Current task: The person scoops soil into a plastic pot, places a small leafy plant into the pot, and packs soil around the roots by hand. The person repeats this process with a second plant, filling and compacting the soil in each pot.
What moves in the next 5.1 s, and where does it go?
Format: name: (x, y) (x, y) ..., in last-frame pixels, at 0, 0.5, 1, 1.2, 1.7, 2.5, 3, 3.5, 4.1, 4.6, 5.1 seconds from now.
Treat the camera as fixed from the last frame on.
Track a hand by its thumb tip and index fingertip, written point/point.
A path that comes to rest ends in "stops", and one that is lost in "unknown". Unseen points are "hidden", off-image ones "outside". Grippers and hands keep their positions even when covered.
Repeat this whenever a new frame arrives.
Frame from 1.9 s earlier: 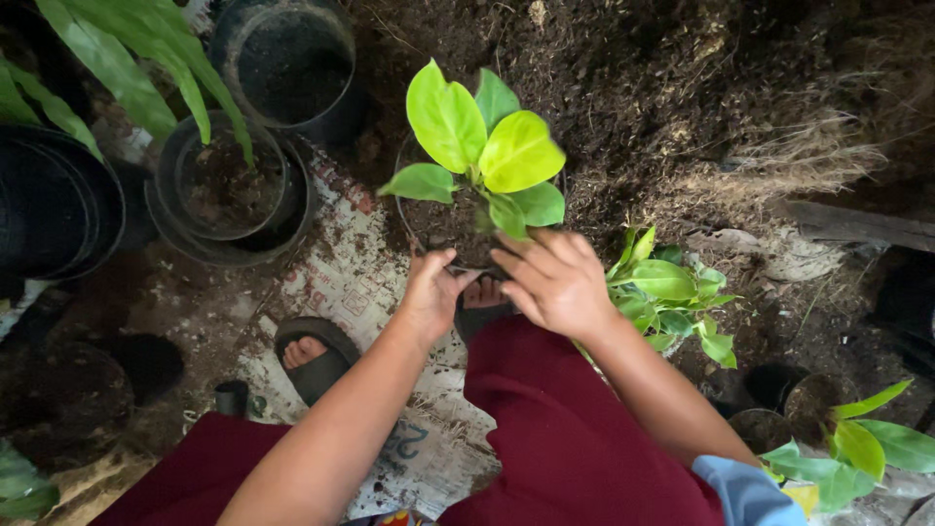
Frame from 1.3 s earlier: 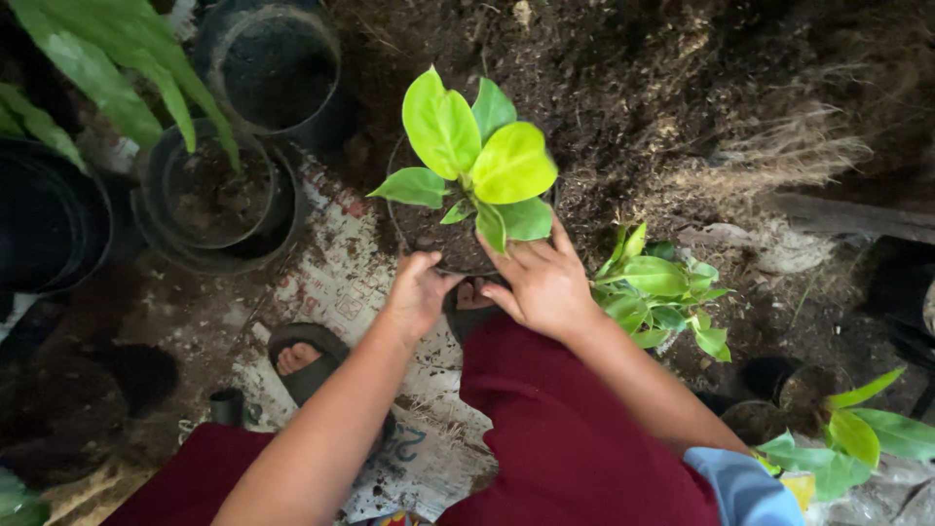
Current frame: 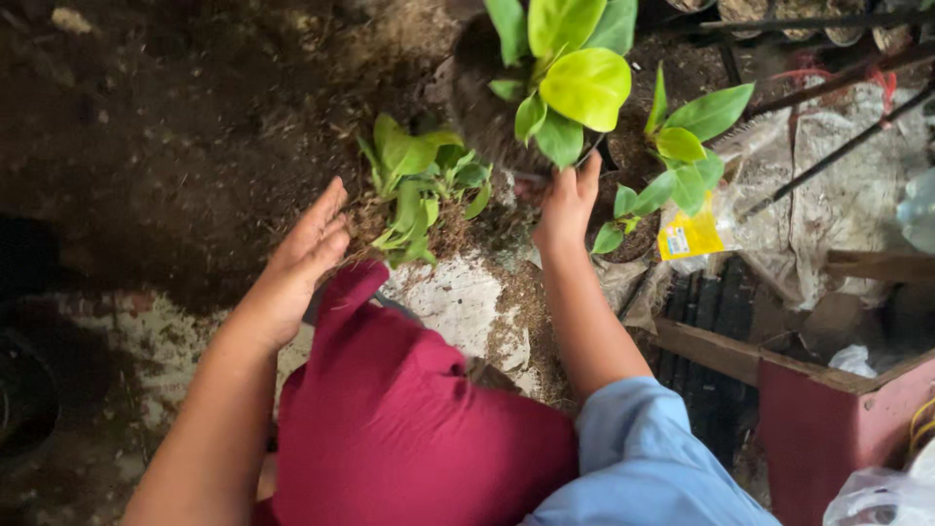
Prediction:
potted plant with broad lime-green leaves: (536, 88) (585, 97) (589, 81) stops
dark grey plastic pot: outside outside outside outside outside (80, 261) (244, 307) (249, 310) (238, 296) stops
clump of brown root fibres: hidden hidden hidden hidden hidden outside (14, 158) (106, 70) hidden hidden hidden
left hand: (339, 233)/(332, 185) (386, 217)/(377, 174) (342, 220)/(342, 203) (282, 235)/(295, 241) (117, 290)/(124, 281) (111, 334)/(106, 319) (238, 371)/(235, 352) (245, 373)/(240, 354) (231, 356)/(220, 341) (232, 355)/(225, 341) (226, 349)/(219, 335)
right hand: (561, 159)/(567, 140) (577, 148)/(584, 145) (525, 181)/(539, 182) (359, 205)/(379, 207) (195, 239)/(130, 219) (112, 204)/(43, 188) (139, 106)/(105, 125) (73, 6)/outside (139, 59)/(126, 53) outside (166, 177)/(72, 165)

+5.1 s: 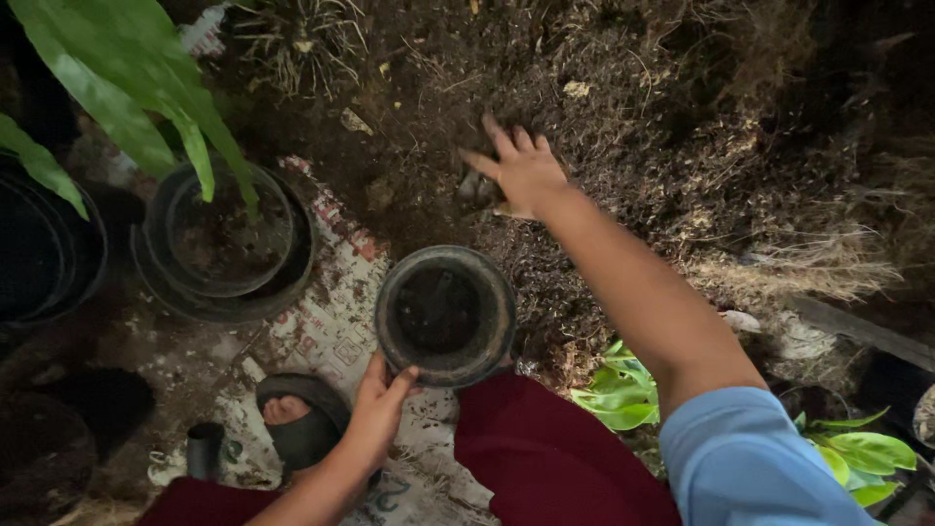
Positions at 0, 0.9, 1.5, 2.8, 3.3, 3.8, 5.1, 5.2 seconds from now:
dark grey plastic pot: (446, 316) (444, 307) (448, 312) (416, 311) (423, 292) (420, 288) (417, 306) (423, 300)
left hand: (411, 366)/(405, 338) (412, 357)/(401, 330) (415, 364)/(407, 333) (386, 369)/(373, 339) (391, 347)/(375, 305) (393, 339)/(374, 299) (384, 366)/(376, 327) (390, 361)/(382, 323)
right hand: (500, 209)/(461, 147) (720, 146)/(725, 118) (599, 172)/(595, 163) (517, 256)/(490, 204) (571, 202)/(578, 155) (450, 272)/(429, 233) (533, 233)/(534, 179) (546, 231)/(547, 175)

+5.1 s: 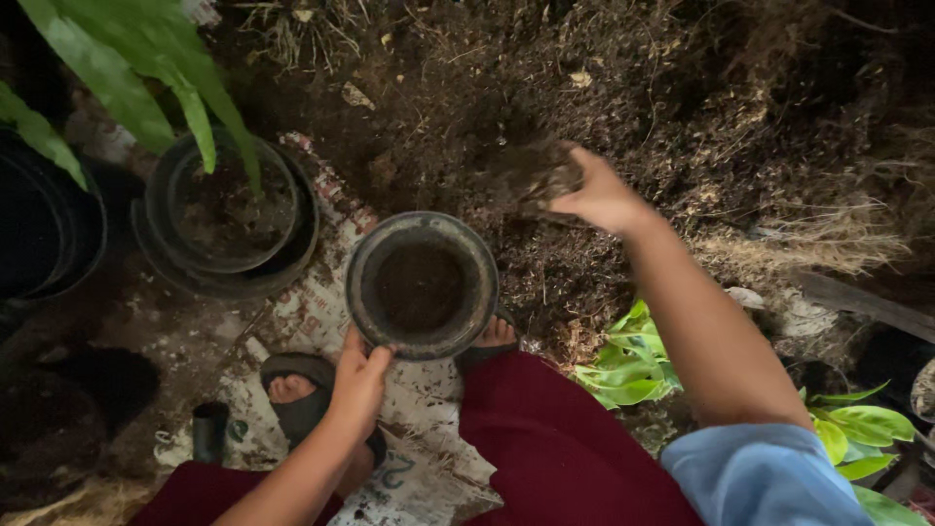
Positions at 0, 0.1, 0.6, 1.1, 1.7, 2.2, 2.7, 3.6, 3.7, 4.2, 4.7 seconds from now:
dark grey plastic pot: (422, 285) (429, 279) (470, 225) (492, 220) (494, 222) (457, 282) (431, 310) (441, 236) stops
left hand: (390, 345)/(382, 306) (396, 339)/(388, 302) (443, 288)/(430, 248) (457, 281)/(429, 231) (453, 271)/(429, 224) (415, 338)/(408, 305) (393, 371)/(379, 332) (411, 301)/(400, 268) (412, 295)/(403, 264) (407, 304)/(399, 278) (414, 316)/(403, 291)
right hand: (540, 211)/(541, 155) (553, 208)/(554, 152) (517, 255)/(511, 156) (529, 215)/(510, 172) (631, 133)/(667, 87) (537, 177)/(560, 88) (523, 199)/(500, 165) (661, 178)/(662, 146) (707, 166)/(711, 135) (896, 199)/(920, 181) outside

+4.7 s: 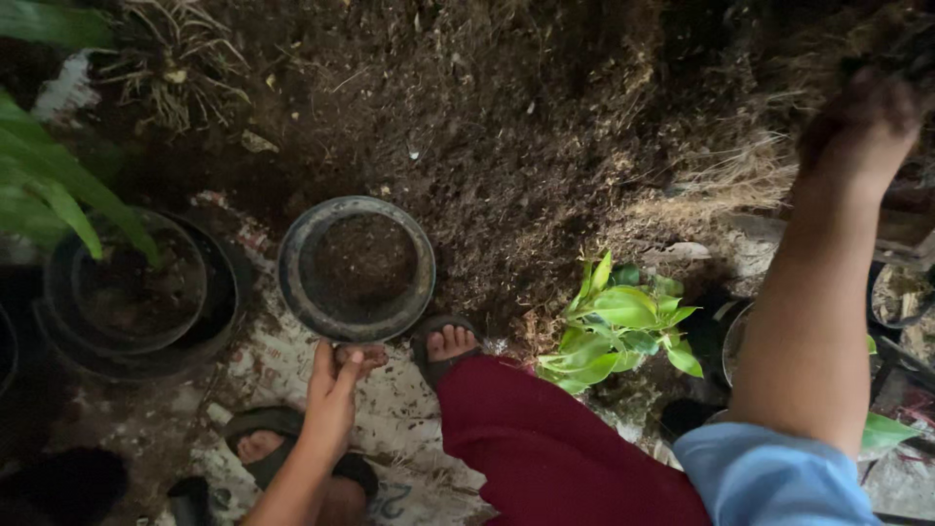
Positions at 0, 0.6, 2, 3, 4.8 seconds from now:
left hand: (357, 348)/(346, 325) (347, 355)/(335, 331) (346, 393)/(332, 366) (339, 478)/(330, 436) unknown
right hand: (870, 83)/(861, 77) (770, 171)/(755, 175) (692, 164)/(678, 149) (509, 208)/(496, 202) outside

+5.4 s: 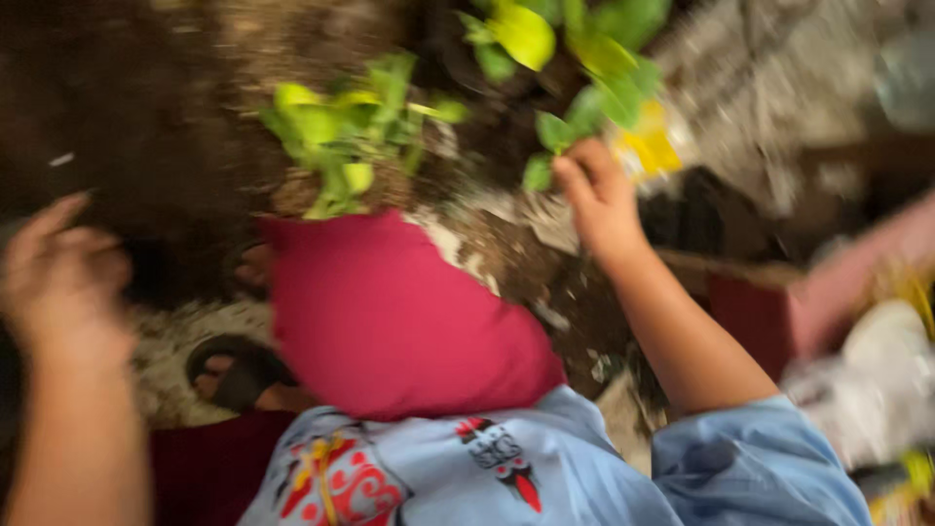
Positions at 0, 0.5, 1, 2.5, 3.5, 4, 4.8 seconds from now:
left hand: (87, 230)/(80, 211) (153, 247)/(147, 224) (147, 296)/(127, 275) (92, 326)/(70, 310) (119, 315)/(39, 329) (110, 322)/(39, 329) (105, 315)/(25, 322)
right hand: (563, 165)/(566, 178) (73, 76)/(53, 56) outside (213, 161)/(168, 143) (172, 201)/(88, 156) (232, 173)/(191, 160) (63, 162)/(7, 155)

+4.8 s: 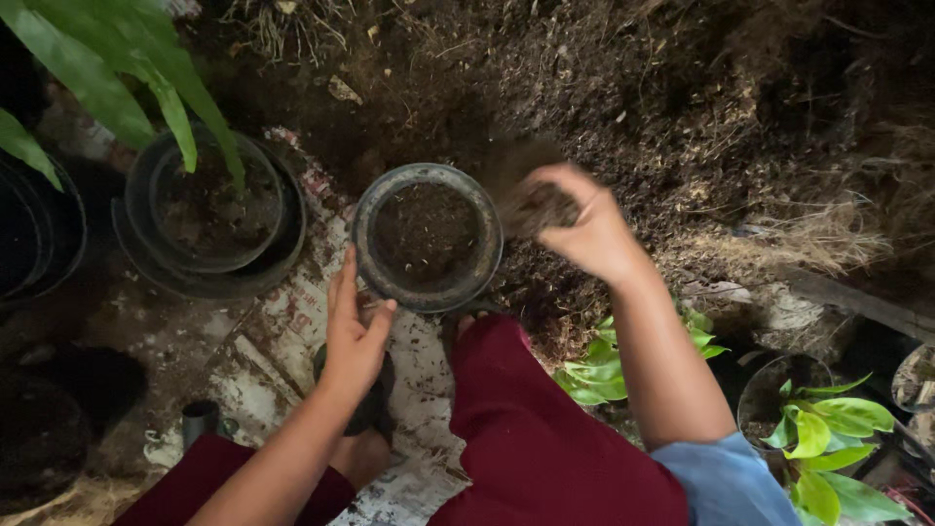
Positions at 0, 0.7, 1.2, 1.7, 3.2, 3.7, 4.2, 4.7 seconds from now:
left hand: (390, 303)/(349, 247) (393, 309)/(352, 246) (390, 306)/(352, 245) (390, 308)/(350, 247) (407, 301)/(367, 242) (411, 293)/(367, 233) (399, 288)/(365, 237) (402, 288)/(370, 232)
right hand: (538, 230)/(524, 192) (563, 84)/outside (786, 10)/outside (565, 54)/(552, 0) (543, 182)/(549, 128) (440, 234)/(431, 177) (464, 280)/(434, 265) (486, 239)/(473, 212)

